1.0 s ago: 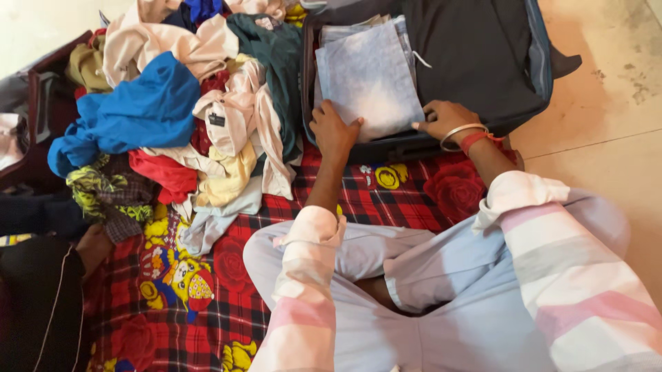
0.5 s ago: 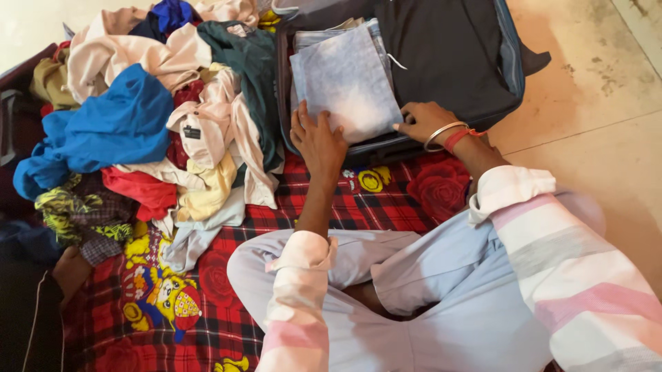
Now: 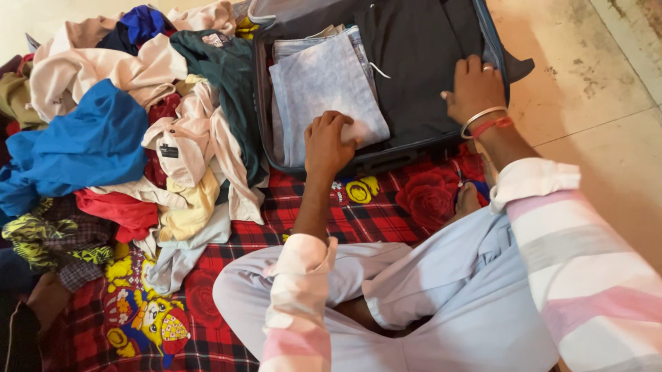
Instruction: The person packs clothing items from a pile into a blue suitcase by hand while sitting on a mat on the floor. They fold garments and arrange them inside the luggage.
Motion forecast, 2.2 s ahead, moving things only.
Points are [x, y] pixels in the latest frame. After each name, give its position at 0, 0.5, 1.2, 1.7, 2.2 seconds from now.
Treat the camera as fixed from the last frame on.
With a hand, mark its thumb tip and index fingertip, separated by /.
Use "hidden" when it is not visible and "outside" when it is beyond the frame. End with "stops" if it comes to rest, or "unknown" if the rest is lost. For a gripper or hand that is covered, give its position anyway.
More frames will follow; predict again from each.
left hand: [355, 138]/[350, 122] [360, 152]/[352, 122] [418, 127]/[397, 102] [412, 135]/[403, 102] [354, 156]/[357, 104]
right hand: [446, 96]/[461, 68] [443, 103]/[469, 68] [462, 70]/[473, 64] [455, 81]/[479, 60] [451, 118]/[454, 96]

